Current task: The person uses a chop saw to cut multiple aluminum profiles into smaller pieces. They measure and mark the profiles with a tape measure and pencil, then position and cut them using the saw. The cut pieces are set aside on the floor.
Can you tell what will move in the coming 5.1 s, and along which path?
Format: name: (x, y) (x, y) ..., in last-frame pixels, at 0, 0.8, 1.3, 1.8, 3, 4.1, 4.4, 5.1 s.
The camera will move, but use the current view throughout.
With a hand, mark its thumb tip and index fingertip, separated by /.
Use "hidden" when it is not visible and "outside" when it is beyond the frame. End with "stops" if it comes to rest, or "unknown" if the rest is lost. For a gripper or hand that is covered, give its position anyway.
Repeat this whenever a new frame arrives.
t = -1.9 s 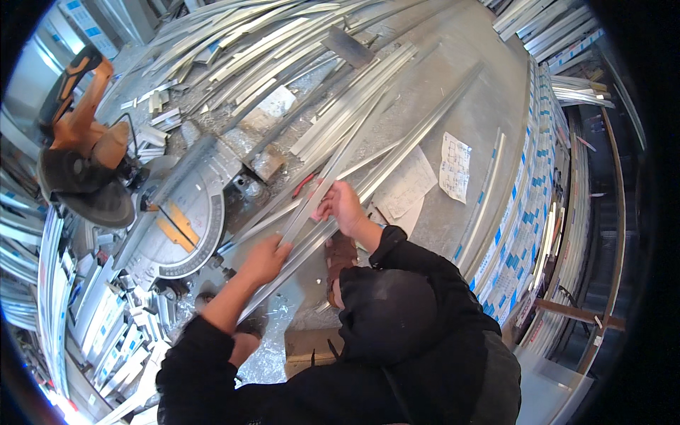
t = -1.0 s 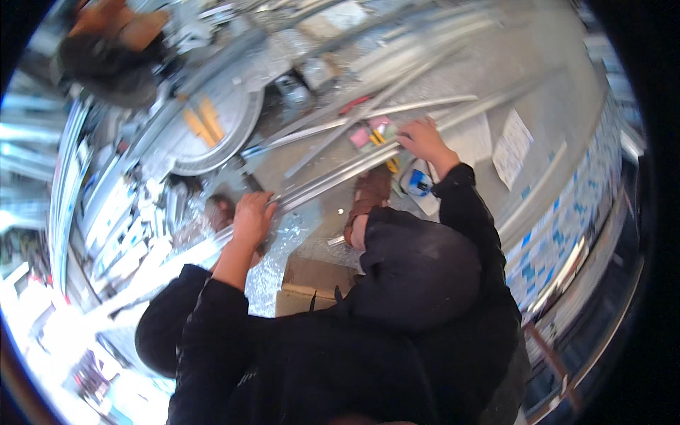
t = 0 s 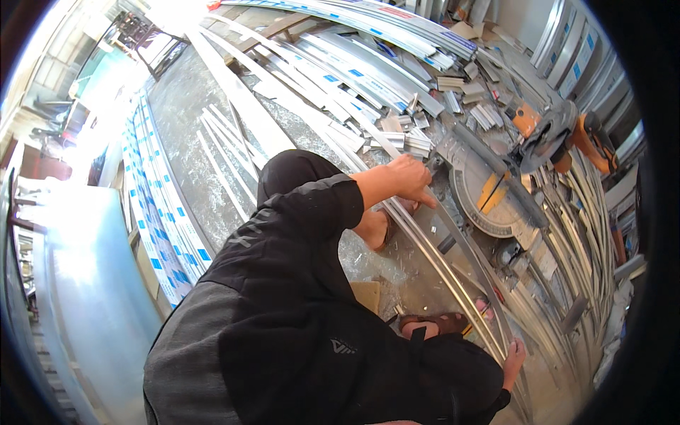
long aluminum profile: (459, 239) (524, 249) (566, 265) (566, 219) (520, 166) (517, 184) (504, 160) (503, 156)
orange and gray chop saw: (555, 136) (555, 136) (555, 136) (555, 136) (555, 136) (548, 153) (539, 174) (525, 191)
left hand: (431, 207)/(414, 187) (376, 153)/(358, 136) (372, 120)/(360, 107) (414, 120)/(402, 108) (459, 140)/(442, 125) (451, 141)/(443, 129) (457, 144)/(439, 131) (459, 145)/(441, 132)
right hand: (514, 343)/(515, 339) (516, 348)/(523, 349) (548, 346)/(552, 345) (561, 296)/(566, 292) (624, 199)/(630, 198) (564, 150)/(575, 177) (562, 169)/(572, 193) (531, 209)/(542, 222)

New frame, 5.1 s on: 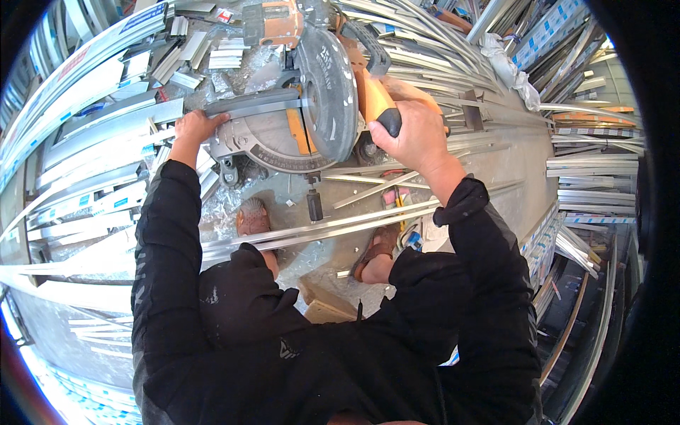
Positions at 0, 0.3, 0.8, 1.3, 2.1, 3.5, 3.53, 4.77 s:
long aluminum profile: (285, 105) (285, 105) (286, 105) (284, 106) (282, 106) (407, 101) (410, 101) (281, 229)
orange and gray chop saw: (338, 93) (336, 95) (336, 98) (334, 102) (333, 105) (330, 19) stops
left hand: (229, 117)/(202, 122) (229, 116)/(200, 121) (228, 117)/(200, 121) (229, 117)/(199, 121) (229, 117)/(198, 121) (217, 202)/(204, 202) (220, 202)/(207, 202) (122, 286)/(107, 282)
right hand: (370, 126)/(393, 121) (369, 133)/(393, 128) (368, 141)/(389, 134) (365, 149)/(387, 142) (360, 157)/(382, 148) (448, 95)/(445, 98) (453, 97)/(451, 100) (466, 174)/(459, 171)

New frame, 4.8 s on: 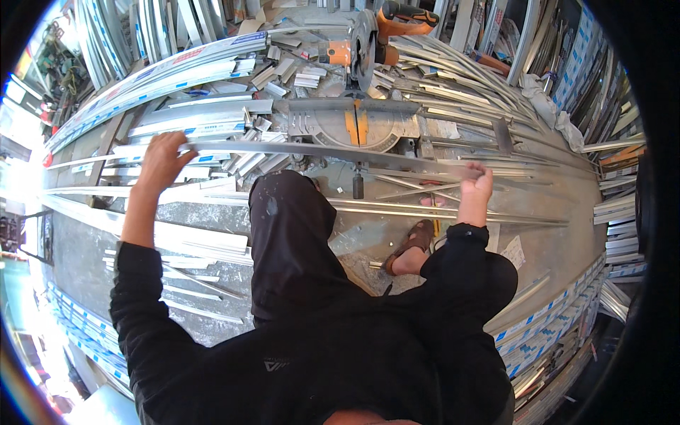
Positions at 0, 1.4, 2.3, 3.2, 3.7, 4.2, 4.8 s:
long aluminum profile: (324, 152) (340, 156) (382, 137) (380, 123) (354, 118) (341, 116) (340, 117)
orange and gray chop saw: (367, 48) (367, 48) (367, 48) (367, 48) (374, 59) (378, 85) (378, 98)
left hand: (207, 154)/(199, 146) (248, 148)/(245, 144) (262, 132)/(252, 131) (275, 117)/(258, 121) (301, 117)/(279, 121) (304, 115)/(283, 119) (304, 115)/(284, 119)
right hand: (482, 165)/(474, 160) (473, 175)/(463, 173) (431, 146)/(425, 150) (524, 119)/(519, 120) (387, 13)/(407, 25) (395, 87)/(410, 85) (393, 121)/(406, 116)

